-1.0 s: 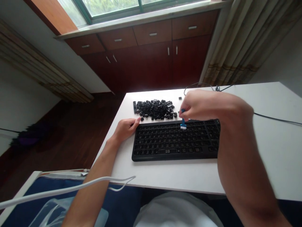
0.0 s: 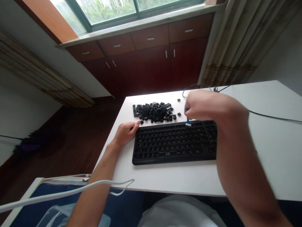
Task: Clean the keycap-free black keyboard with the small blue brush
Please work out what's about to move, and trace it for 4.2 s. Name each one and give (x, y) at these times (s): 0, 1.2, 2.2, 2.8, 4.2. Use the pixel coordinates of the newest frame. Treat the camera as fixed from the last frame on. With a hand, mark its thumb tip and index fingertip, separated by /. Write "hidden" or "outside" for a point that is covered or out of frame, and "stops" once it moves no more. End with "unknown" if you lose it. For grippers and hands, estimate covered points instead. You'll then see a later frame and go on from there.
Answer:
small blue brush: (188, 119) (195, 118) (201, 112) (199, 125) (204, 120)
right hand: (189, 116)/(189, 117) (193, 115)/(191, 115) (201, 115)/(195, 113) (201, 127)/(194, 125) (208, 122)/(202, 119)

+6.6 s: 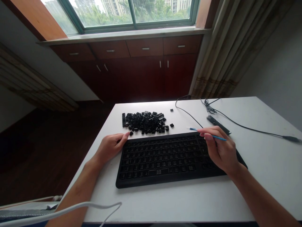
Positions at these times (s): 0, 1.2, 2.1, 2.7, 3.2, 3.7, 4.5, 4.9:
small blue brush: (208, 134) (198, 140) (196, 141) (198, 136) (196, 139) (192, 142) (199, 135) (198, 137)
right hand: (205, 138)/(200, 133) (197, 141)/(195, 142) (195, 141)/(193, 141) (197, 135)/(195, 136) (193, 142)/(193, 141) (190, 147)/(189, 144) (197, 133)/(195, 137) (197, 131)/(197, 137)

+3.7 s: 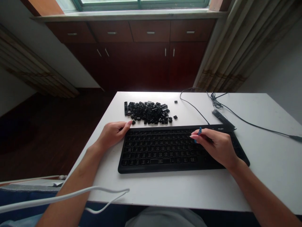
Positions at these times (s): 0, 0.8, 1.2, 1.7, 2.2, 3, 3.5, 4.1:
small blue brush: (198, 135) (205, 128) (204, 130) (206, 131) (206, 131) (207, 131) (207, 131) (205, 129)
right hand: (196, 139)/(194, 136) (204, 126)/(201, 129) (203, 124)/(202, 130) (204, 125)/(204, 131) (205, 125)/(206, 132) (205, 125)/(205, 131) (205, 125)/(205, 131) (202, 126)/(203, 133)

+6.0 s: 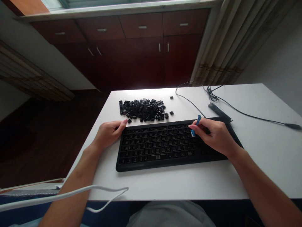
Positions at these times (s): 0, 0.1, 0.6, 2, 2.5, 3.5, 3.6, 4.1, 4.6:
small blue brush: (196, 126) (197, 127) (200, 125) (195, 126) (186, 130) (184, 131) (185, 131) (185, 132) (180, 136)
right hand: (192, 130)/(198, 132) (193, 130)/(198, 132) (201, 124)/(203, 129) (194, 128)/(189, 126) (188, 135)/(182, 129) (186, 138)/(179, 132) (187, 136)/(180, 130) (186, 138)/(178, 132) (183, 143)/(174, 137)

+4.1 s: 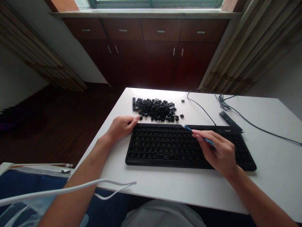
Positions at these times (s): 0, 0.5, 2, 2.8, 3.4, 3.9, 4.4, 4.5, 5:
small blue brush: (198, 135) (193, 138) (191, 139) (186, 141) (187, 141) (187, 141) (187, 141) (187, 141) (173, 132)
right hand: (198, 141)/(192, 133) (195, 146)/(188, 138) (196, 146)/(190, 142) (195, 141)/(186, 139) (193, 143)/(186, 140) (192, 146)/(187, 141) (192, 146)/(186, 141) (192, 145)/(186, 141) (175, 132)/(177, 135)

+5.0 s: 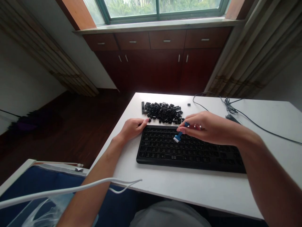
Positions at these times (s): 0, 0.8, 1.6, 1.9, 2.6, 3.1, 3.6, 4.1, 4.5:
small blue brush: (182, 132) (183, 133) (183, 133) (184, 132) (184, 132) (180, 136) (176, 127) (179, 134) (179, 133)
right hand: (183, 131)/(185, 135) (181, 133)/(189, 137) (184, 131)/(188, 133) (184, 130)/(190, 132) (185, 129)/(191, 130) (179, 134)/(185, 134) (177, 127)/(181, 129) (178, 130)/(187, 131) (179, 130)/(188, 132)

